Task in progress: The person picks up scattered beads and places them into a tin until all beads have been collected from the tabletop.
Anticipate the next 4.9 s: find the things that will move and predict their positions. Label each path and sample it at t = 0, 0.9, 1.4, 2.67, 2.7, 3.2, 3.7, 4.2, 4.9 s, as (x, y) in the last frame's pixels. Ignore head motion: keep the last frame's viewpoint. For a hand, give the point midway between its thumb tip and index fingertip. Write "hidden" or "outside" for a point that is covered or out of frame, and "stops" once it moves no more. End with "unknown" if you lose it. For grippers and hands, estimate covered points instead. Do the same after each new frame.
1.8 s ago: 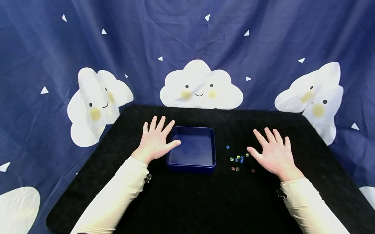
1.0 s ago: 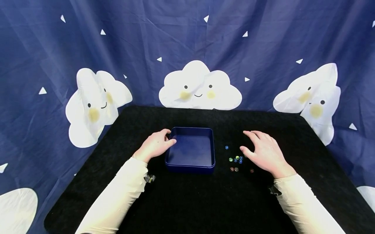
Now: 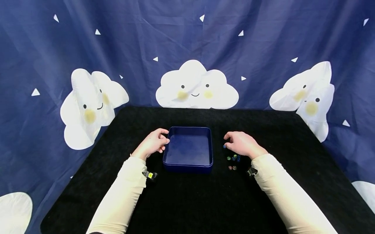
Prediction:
blue glass bead: (224, 146) (225, 147) (222, 139) (188, 139) stops
green glass bead: (229, 158) (229, 158) (229, 158) (229, 158) (229, 158) (229, 158) (229, 158) (227, 158) (224, 150)
right hand: (225, 143) (225, 147) (222, 139) (215, 139) (215, 139) (223, 144) (226, 154) (228, 159) (225, 151)

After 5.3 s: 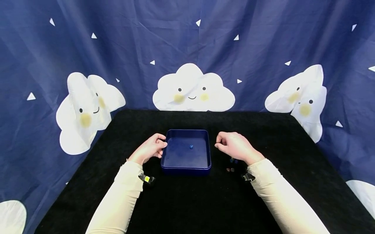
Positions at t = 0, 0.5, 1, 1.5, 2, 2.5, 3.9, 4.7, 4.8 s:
green glass bead: (216, 146) (206, 144) (179, 142) stops
blue glass bead: (231, 161) (231, 161) (231, 161) (231, 161) (231, 161) (230, 161) (211, 148) (191, 156) (191, 156)
right hand: (217, 146) (207, 144) (211, 144) (217, 147) (225, 152) (230, 160) (210, 146) (199, 147) (201, 146)

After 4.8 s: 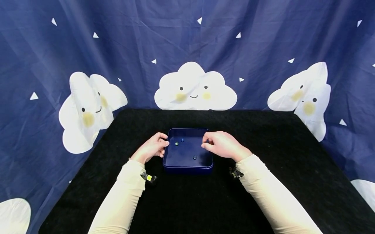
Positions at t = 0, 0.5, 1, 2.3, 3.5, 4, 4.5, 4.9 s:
green glass bead: hidden hidden hidden (233, 158) (221, 148) (214, 147) (179, 142) (179, 142)
right hand: (203, 145) (211, 144) (218, 145) (236, 158) (223, 147) (214, 145) (210, 146) (213, 147)

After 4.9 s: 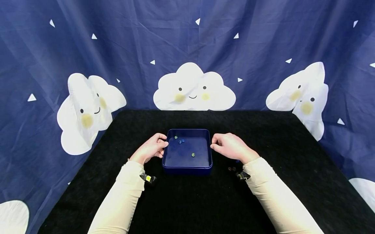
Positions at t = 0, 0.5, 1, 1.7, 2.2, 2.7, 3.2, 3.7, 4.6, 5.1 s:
blue glass bead: hidden hidden hidden (238, 158) (235, 155) (222, 148) (214, 145) (206, 146) (175, 140) (175, 140)
right hand: (212, 147) (216, 147) (222, 147) (239, 157) (236, 154) (222, 147) (214, 144) (205, 145) (213, 147) (220, 148)

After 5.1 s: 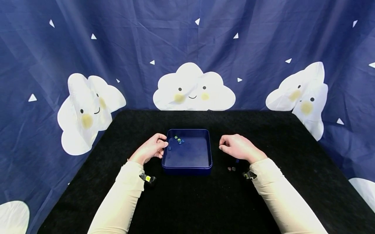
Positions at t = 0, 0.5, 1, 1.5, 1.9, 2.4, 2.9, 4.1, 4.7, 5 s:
green glass bead: hidden hidden hidden (242, 155) (238, 151) (224, 145) (214, 142) (175, 141) stops
right hand: (220, 148) (222, 147) (231, 148) (243, 154) (240, 152) (226, 144) (216, 142) (217, 146) (229, 150) (234, 155)

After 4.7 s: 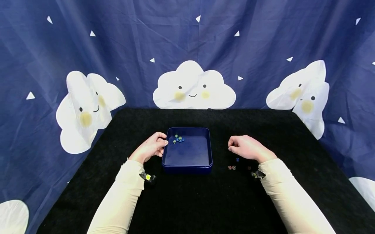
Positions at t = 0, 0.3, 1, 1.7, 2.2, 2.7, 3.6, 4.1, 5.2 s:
blue glass bead: (237, 159) (237, 159) (237, 161) (230, 153) (222, 148) (210, 148) (182, 147) stops
right hand: (230, 149) (234, 154) (239, 161) (231, 152) (222, 148) (210, 146) (214, 146) (223, 149) (236, 167)

